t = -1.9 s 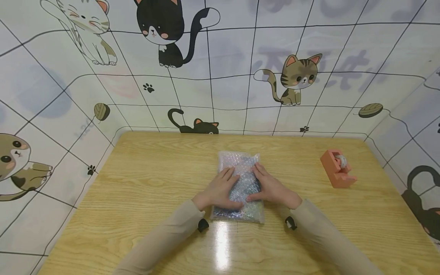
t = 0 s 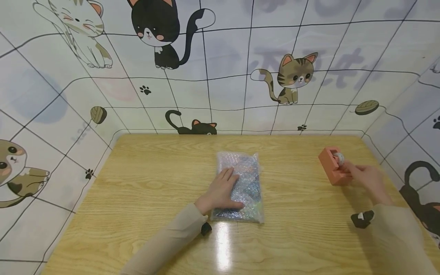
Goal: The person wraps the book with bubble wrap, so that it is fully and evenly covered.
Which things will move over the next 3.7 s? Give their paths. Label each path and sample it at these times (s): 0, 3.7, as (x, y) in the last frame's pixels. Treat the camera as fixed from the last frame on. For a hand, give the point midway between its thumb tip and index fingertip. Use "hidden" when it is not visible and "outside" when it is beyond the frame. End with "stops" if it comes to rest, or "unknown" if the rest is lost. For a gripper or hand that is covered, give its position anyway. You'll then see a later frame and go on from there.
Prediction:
right hand: (349, 167) (353, 181)

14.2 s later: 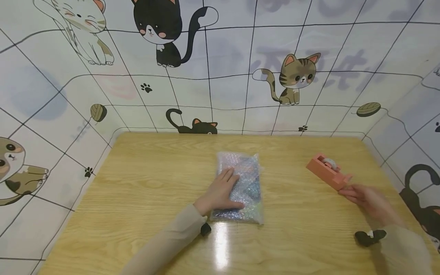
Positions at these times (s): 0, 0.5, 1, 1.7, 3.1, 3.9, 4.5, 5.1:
small strip of clear tape: hidden hidden (341, 175) (285, 173) (245, 183) (244, 185) (245, 187) (246, 189)

